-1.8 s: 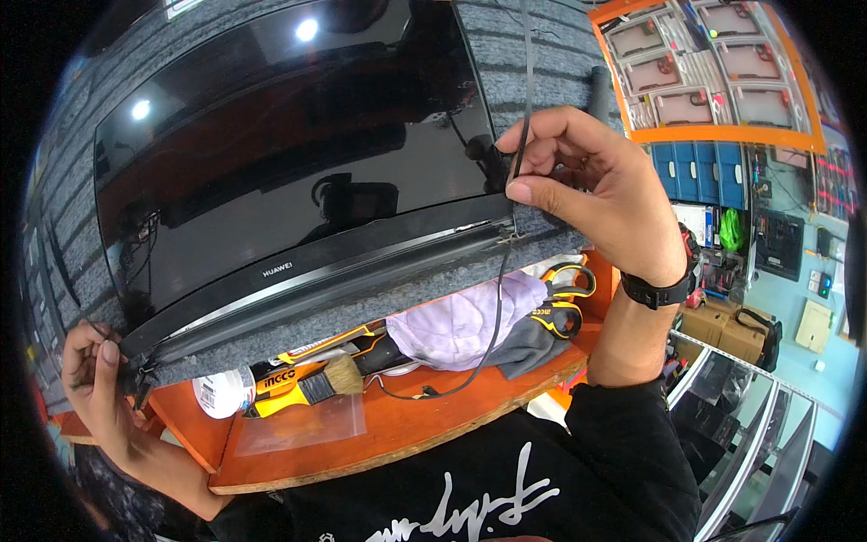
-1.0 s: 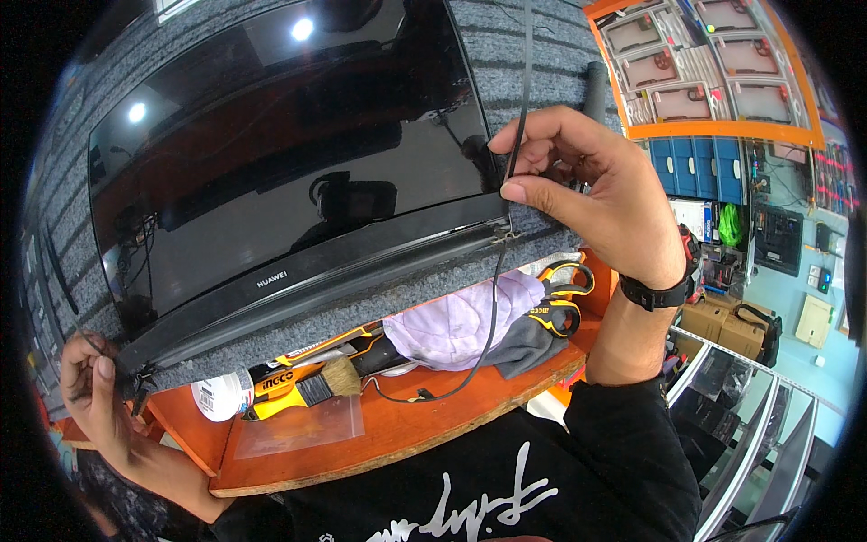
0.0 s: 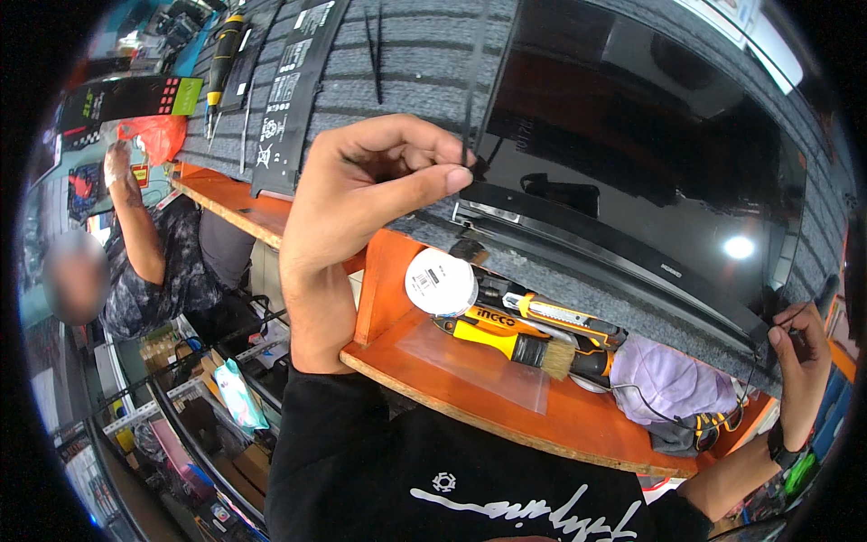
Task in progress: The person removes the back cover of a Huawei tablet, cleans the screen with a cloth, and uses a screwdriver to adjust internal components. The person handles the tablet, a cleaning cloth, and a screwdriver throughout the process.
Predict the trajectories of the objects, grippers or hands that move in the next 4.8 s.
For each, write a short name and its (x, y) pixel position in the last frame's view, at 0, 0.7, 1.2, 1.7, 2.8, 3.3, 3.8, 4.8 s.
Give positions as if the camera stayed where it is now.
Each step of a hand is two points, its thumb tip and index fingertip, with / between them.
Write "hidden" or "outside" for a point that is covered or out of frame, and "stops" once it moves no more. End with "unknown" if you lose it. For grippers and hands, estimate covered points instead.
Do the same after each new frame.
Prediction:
black Huawei screen bezel frame: (671, 270) (668, 273) (664, 272) (654, 272) (637, 266) (615, 251) (614, 251) (622, 255)
left hand: (450, 188)/(450, 163) (449, 185)/(453, 158) (431, 178)/(430, 147) (404, 176)/(406, 150) (381, 169)/(388, 136) (367, 151)/(367, 130) stops

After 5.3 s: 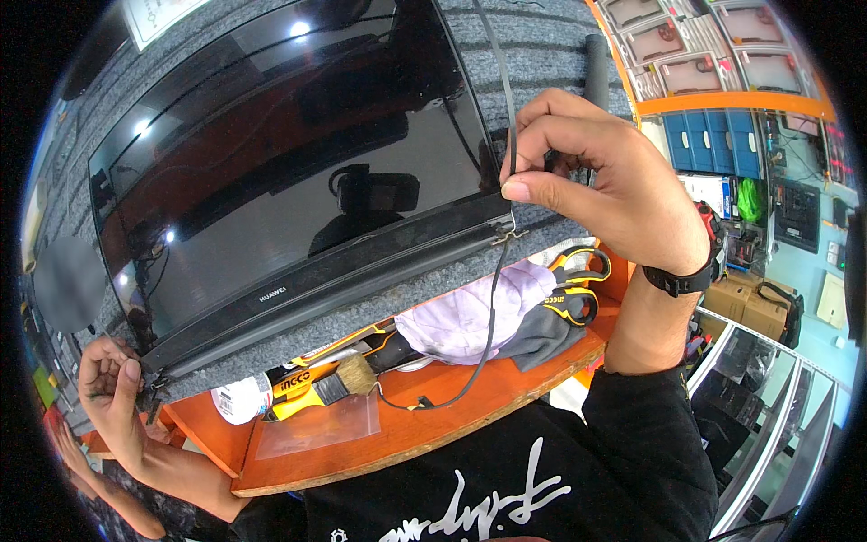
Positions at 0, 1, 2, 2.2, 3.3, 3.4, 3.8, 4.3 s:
black Huawei screen bezel frame: (272, 294) (317, 267) (314, 270) (315, 268) (290, 286) (291, 286) (291, 287) (309, 275)
left hand: (130, 363)/(116, 351) (157, 352)/(135, 323) (157, 356)/(135, 328) (160, 354)/(137, 324) (145, 357)/(125, 325) (146, 356)/(126, 325) (147, 358)/(126, 327) (157, 358)/(128, 317)
right hand: (515, 191)/(533, 179) (558, 173)/(575, 158) (558, 176)/(576, 161) (559, 177)/(576, 162) (541, 185)/(556, 169) (542, 185)/(557, 170) (542, 186)/(557, 167) (555, 174)/(570, 163)

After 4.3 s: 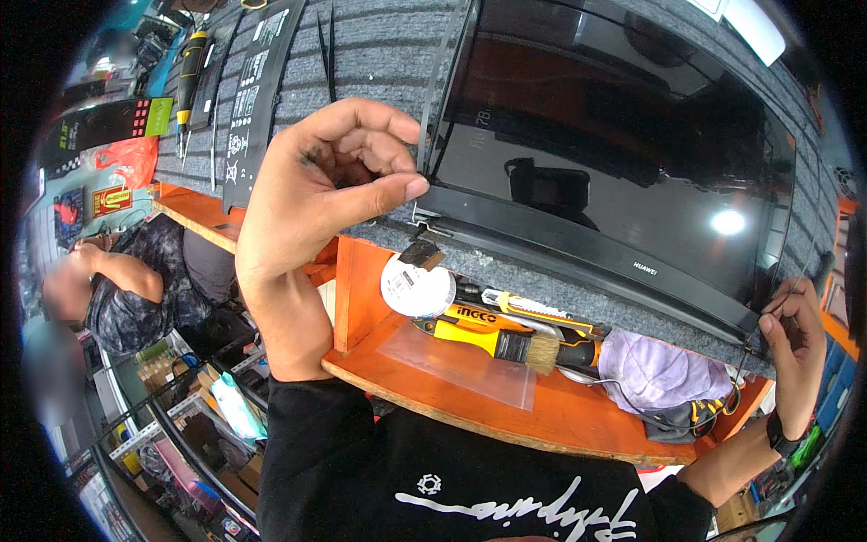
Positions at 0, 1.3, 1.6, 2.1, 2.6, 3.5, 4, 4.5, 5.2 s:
black Huawei screen bezel frame: (645, 268) (645, 266) (647, 265) (647, 269) (631, 264) (612, 260) stops
left hand: (410, 197)/(412, 134) (412, 182)/(407, 122) (412, 182)/(410, 122) (411, 184)/(406, 123) (368, 185)/(363, 132) (346, 171)/(339, 127) stops

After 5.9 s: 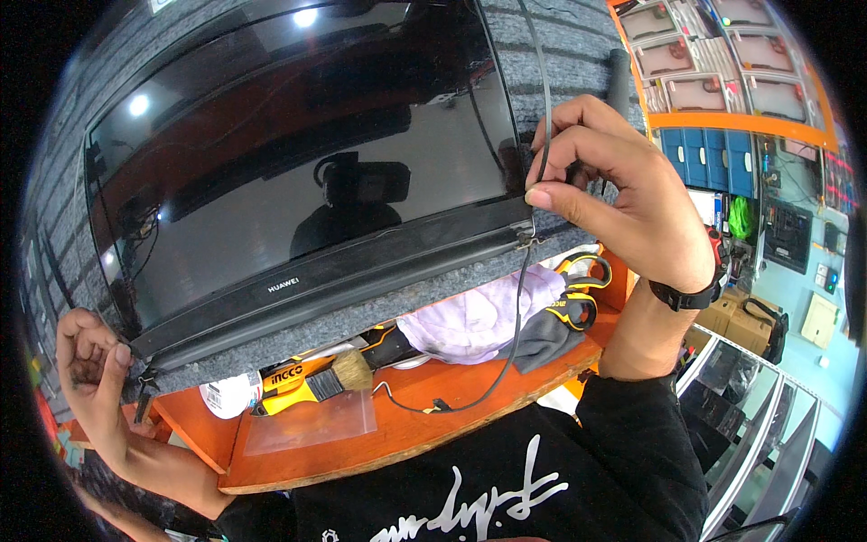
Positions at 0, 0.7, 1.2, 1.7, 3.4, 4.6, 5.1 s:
black Huawei screen bezel frame: (283, 286) (294, 281) (319, 267) (329, 257) (327, 258) (255, 295) (252, 297)
left hand: (117, 345)/(95, 316) (131, 346)/(99, 308) (142, 344)/(108, 303) (142, 339)/(109, 297) (154, 338)/(125, 308) (383, 297)/(418, 228) (383, 293)/(426, 234)
right hand: (547, 198)/(563, 185) (557, 195)/(574, 184) (571, 185)/(590, 173) (576, 183)/(593, 165) (571, 182)/(588, 167) (528, 193)/(557, 182) (529, 195)/(559, 183)

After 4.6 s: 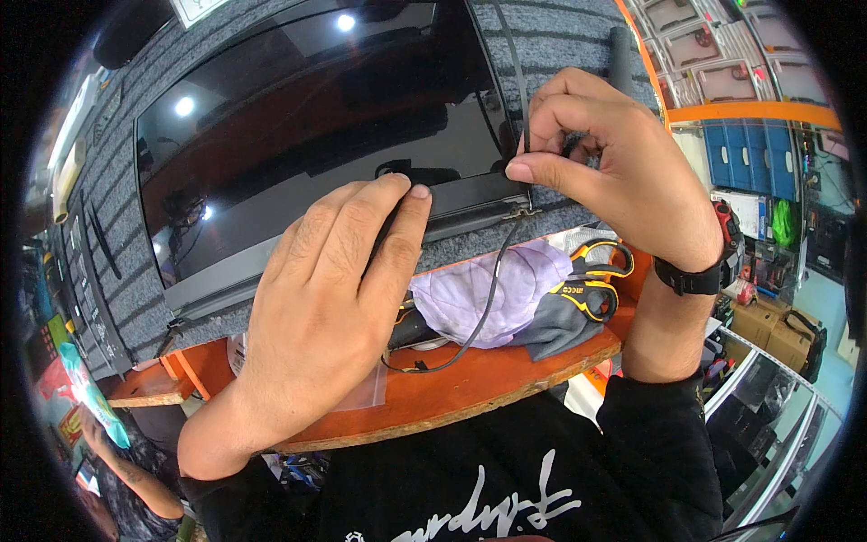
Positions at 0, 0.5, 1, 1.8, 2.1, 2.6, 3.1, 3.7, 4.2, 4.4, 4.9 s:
black Huawei screen bezel frame: (271, 255) (269, 257) (268, 255) (269, 253) (269, 253) (265, 252) (261, 252) (258, 256) (259, 254) (256, 258) (251, 263)
left hand: (388, 266)/(414, 199) (389, 263)/(423, 205) (387, 265)/(421, 215) (390, 263)/(418, 216) (392, 264)/(419, 214) (387, 264)/(413, 215) (384, 263)/(405, 212) (383, 260)/(405, 212) (394, 265)/(412, 215) (392, 264)/(424, 222) (400, 264)/(415, 209)
right hand: (527, 170)/(557, 158) (528, 171)/(558, 159) (524, 169)/(555, 157) (526, 168)/(554, 157) (528, 171)/(556, 157) (528, 166)/(545, 146) (528, 171)/(545, 147) (528, 185)/(542, 153) (526, 185)/(538, 154) (540, 176)/(528, 154) (553, 197)/(487, 182)

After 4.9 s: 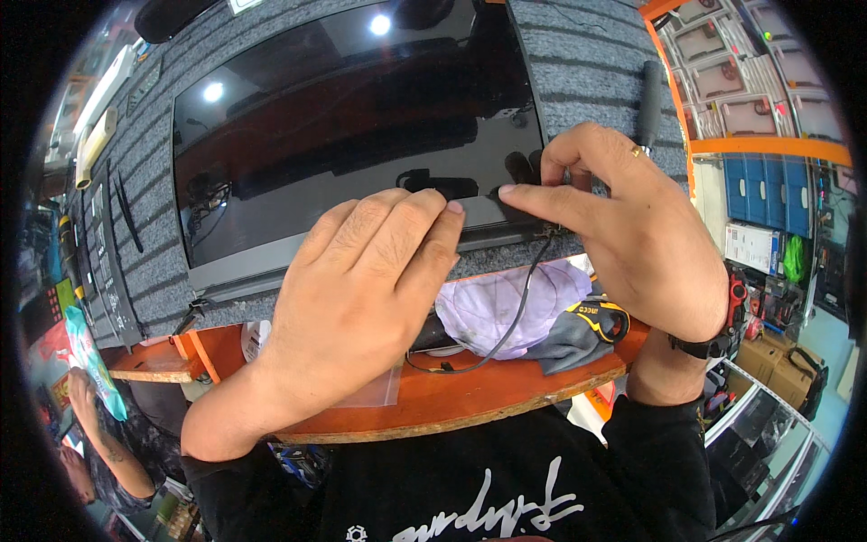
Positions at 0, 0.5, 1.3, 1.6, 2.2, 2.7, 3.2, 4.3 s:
black Huawei screen bezel frame: (287, 252) (283, 254) (384, 234) (369, 219) (335, 240) stops
left hand: (432, 270)/(453, 219) (416, 276)/(430, 234) (393, 311)/(352, 239) (294, 353)/(260, 291) (187, 330)/(198, 271) (177, 298)/(185, 244) (155, 251)/(179, 199) (146, 135)/(168, 117)
right hand: (581, 220)/(523, 200) (574, 240)/(524, 218) (579, 236)/(527, 208) (582, 231)/(524, 203) (604, 224)/(537, 201) (605, 226)/(530, 204) (593, 219)/(529, 202) (598, 224)/(528, 205)

